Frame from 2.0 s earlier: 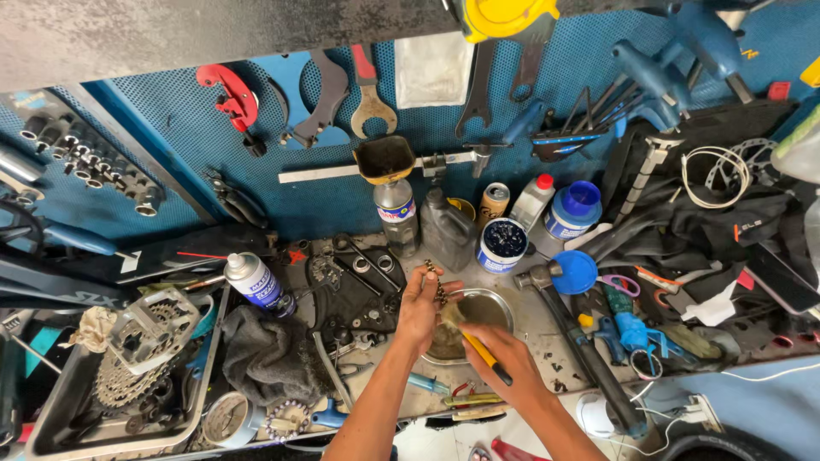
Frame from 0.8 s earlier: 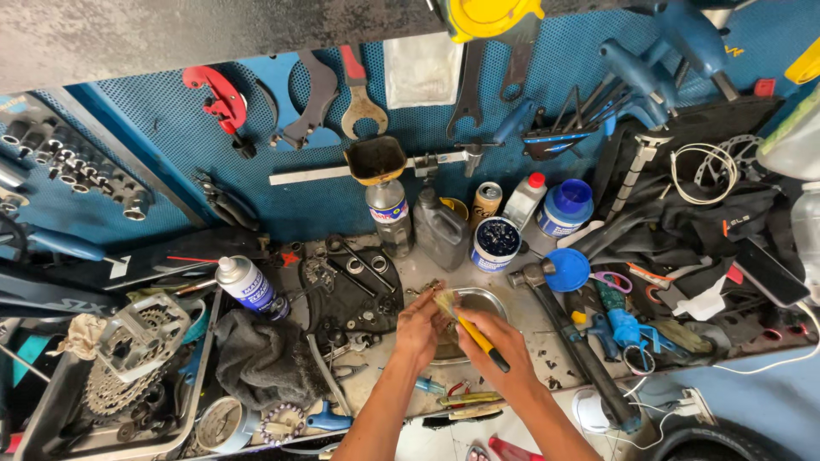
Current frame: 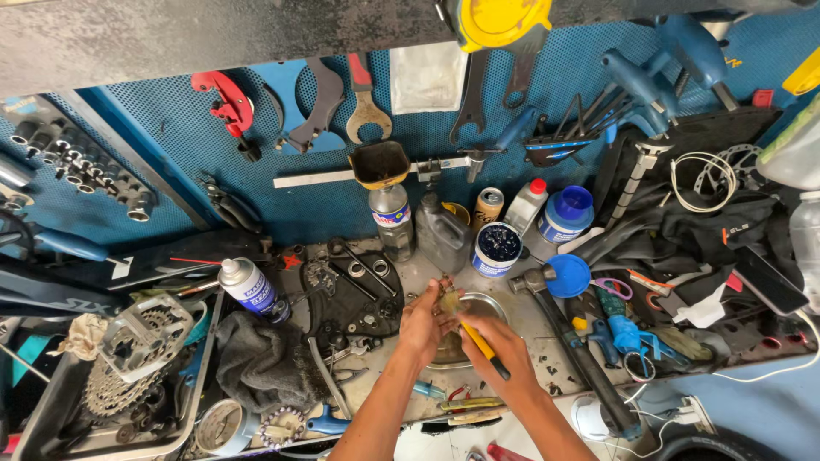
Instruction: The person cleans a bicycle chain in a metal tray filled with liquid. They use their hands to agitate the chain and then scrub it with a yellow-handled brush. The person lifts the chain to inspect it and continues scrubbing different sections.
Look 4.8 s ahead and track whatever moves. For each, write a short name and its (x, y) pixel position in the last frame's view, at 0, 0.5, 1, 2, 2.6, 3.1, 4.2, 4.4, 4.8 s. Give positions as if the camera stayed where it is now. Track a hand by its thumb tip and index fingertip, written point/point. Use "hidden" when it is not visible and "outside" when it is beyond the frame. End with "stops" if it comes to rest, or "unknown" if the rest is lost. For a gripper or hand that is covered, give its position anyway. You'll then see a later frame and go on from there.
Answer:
bicycle chain: (443, 305) (445, 305) (447, 312) (444, 302) (443, 318) (447, 326) (452, 311) stops
yellow-handled brush: (475, 337) (483, 348) (481, 343) (475, 350) (477, 341) (475, 334) (478, 332) (492, 344) (504, 330)
right hand: (468, 342)/(466, 319) (473, 345)/(470, 321) (471, 345)/(469, 321) (466, 350)/(463, 327) (466, 343)/(466, 321) (466, 339)/(465, 316) (465, 327)/(472, 316) (479, 343)/(483, 327) (499, 336)/(497, 316)

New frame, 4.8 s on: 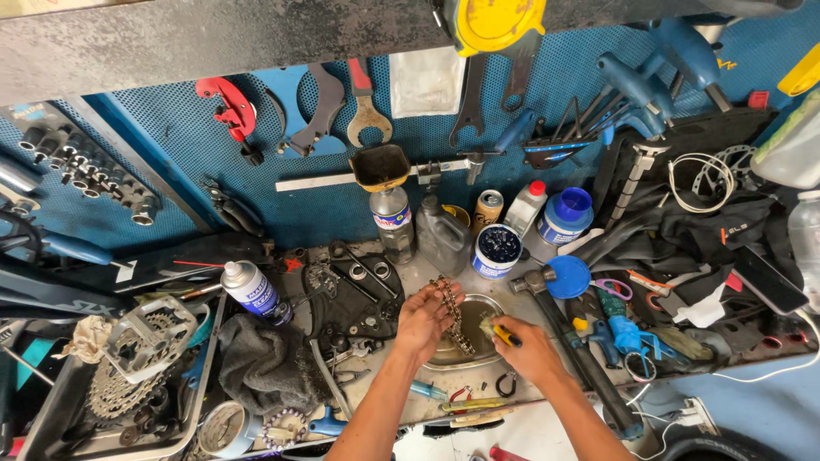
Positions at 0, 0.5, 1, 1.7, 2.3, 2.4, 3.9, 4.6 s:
yellow-handled brush: (501, 333) (485, 353) (481, 340) (484, 352) (479, 339) (482, 347) (483, 353) (480, 344)
right hand: (496, 339)/(494, 319) (473, 350)/(471, 327) (470, 340)/(469, 318) (474, 352)/(471, 331) (469, 337)/(475, 328) (470, 342)/(476, 331) (471, 348)/(469, 325) (470, 345)/(469, 323)

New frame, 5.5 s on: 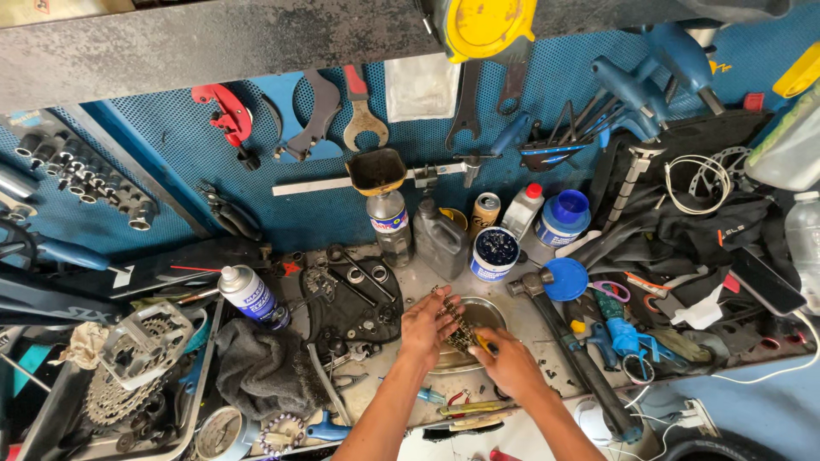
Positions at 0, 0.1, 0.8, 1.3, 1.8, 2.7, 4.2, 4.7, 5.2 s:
bicycle chain: (459, 327) (458, 331) (451, 336) (452, 335) (449, 313) (463, 332) (453, 337) (453, 326) (458, 333)
yellow-handled brush: (482, 342) (494, 345) (478, 341) (481, 346) (492, 358) (493, 345) (478, 347) (467, 325) (481, 349)
right hand: (475, 346)/(478, 331) (487, 349)/(483, 331) (467, 342)/(461, 322) (470, 346)/(463, 325) (481, 359)/(474, 336) (485, 346)/(481, 330) (472, 355)/(466, 331) (456, 325)/(460, 311) (470, 350)/(474, 342)

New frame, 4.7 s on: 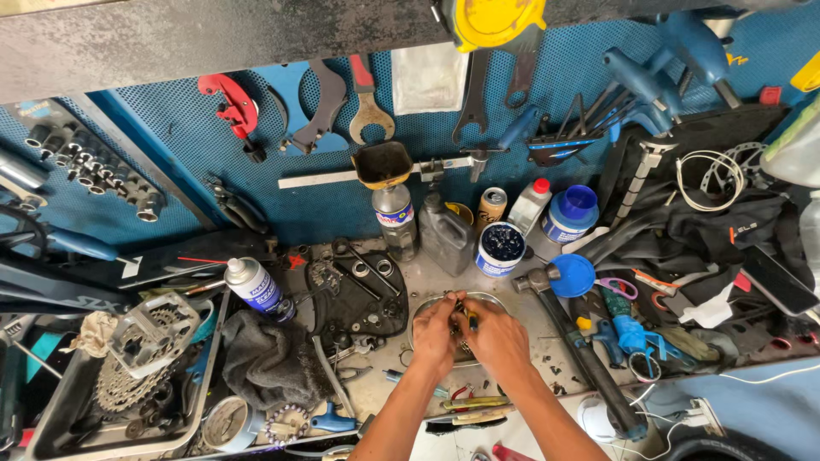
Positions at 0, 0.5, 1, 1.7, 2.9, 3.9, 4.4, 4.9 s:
yellow-handled brush: (471, 319) (485, 343) (501, 328) (504, 322) (484, 350) (480, 339) (506, 334) (485, 339)
left hand: (450, 296)/(464, 297) (435, 298)/(445, 298) (429, 282)/(444, 286) (438, 292)/(449, 293) (424, 273)/(440, 281) (452, 304)/(460, 303) (434, 283)/(447, 287) (437, 276)/(450, 278)
right hand: (461, 319)/(465, 304) (474, 344)/(478, 336) (493, 334)/(495, 316) (495, 327)/(498, 308) (472, 349)/(467, 324) (468, 342)/(475, 331) (493, 336)/(496, 319) (476, 344)/(470, 314)

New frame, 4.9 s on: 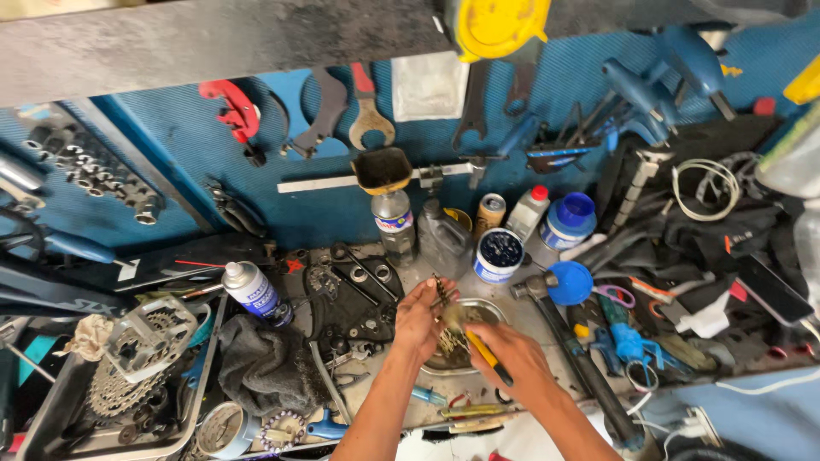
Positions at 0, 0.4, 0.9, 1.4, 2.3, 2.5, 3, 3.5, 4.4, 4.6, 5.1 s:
bicycle chain: (447, 320) (444, 317) (438, 328) (433, 316) (447, 326) (447, 325) (439, 324) (431, 330) (426, 323) (428, 317) (437, 320)
yellow-handled brush: (478, 344) (478, 345) (469, 330) (472, 347) (470, 314) (477, 313) (492, 326) (468, 334) (457, 339) (472, 338) (465, 324)
left hand: (430, 282)/(443, 283) (431, 279)/(442, 280) (430, 281)/(440, 283) (413, 278)/(428, 284) (438, 291)/(446, 296) (442, 308)/(442, 299) (429, 290)/(434, 279) (423, 287)/(433, 273) (418, 283)/(425, 274) (411, 282)/(419, 273) (427, 290)/(434, 284)
right hand: (469, 349)/(463, 319) (471, 350)/(465, 323) (462, 341)/(459, 315) (467, 355)/(461, 328) (451, 307)/(457, 300) (461, 311)/(466, 304) (481, 333)/(481, 312) (454, 330)/(455, 306) (447, 339)/(447, 315) (462, 344)/(458, 322) (450, 320)/(459, 313)

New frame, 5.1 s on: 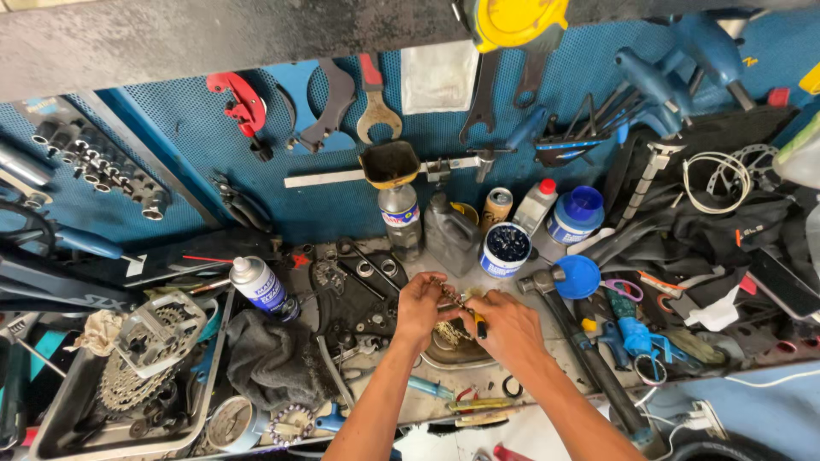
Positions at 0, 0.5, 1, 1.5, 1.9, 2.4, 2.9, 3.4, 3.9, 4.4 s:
bicycle chain: (448, 315) (462, 322) (454, 316) (451, 308) (443, 309) (439, 305) (439, 298) (442, 300) (456, 316) (457, 319)
yellow-handled brush: (478, 320) (482, 280) (495, 347) (487, 341) (483, 339) (475, 333) (484, 352) (486, 345) (491, 310) (477, 296)
left hand: (439, 285)/(446, 279) (463, 291)/(464, 296) (424, 271)/(442, 280) (429, 272)/(455, 287) (419, 267)/(441, 285) (415, 262)/(435, 280) (412, 262)/(434, 280) (417, 262)/(438, 278) (452, 286)/(461, 285) (455, 290)/(456, 283)
right hand: (463, 316)/(472, 309) (465, 285)/(470, 272) (489, 355)/(489, 335) (476, 345)/(475, 327) (475, 342)/(475, 322) (472, 342)/(473, 322) (474, 351)/(475, 330) (478, 350)/(480, 329) (471, 311)/(475, 295) (460, 303)/(469, 295)

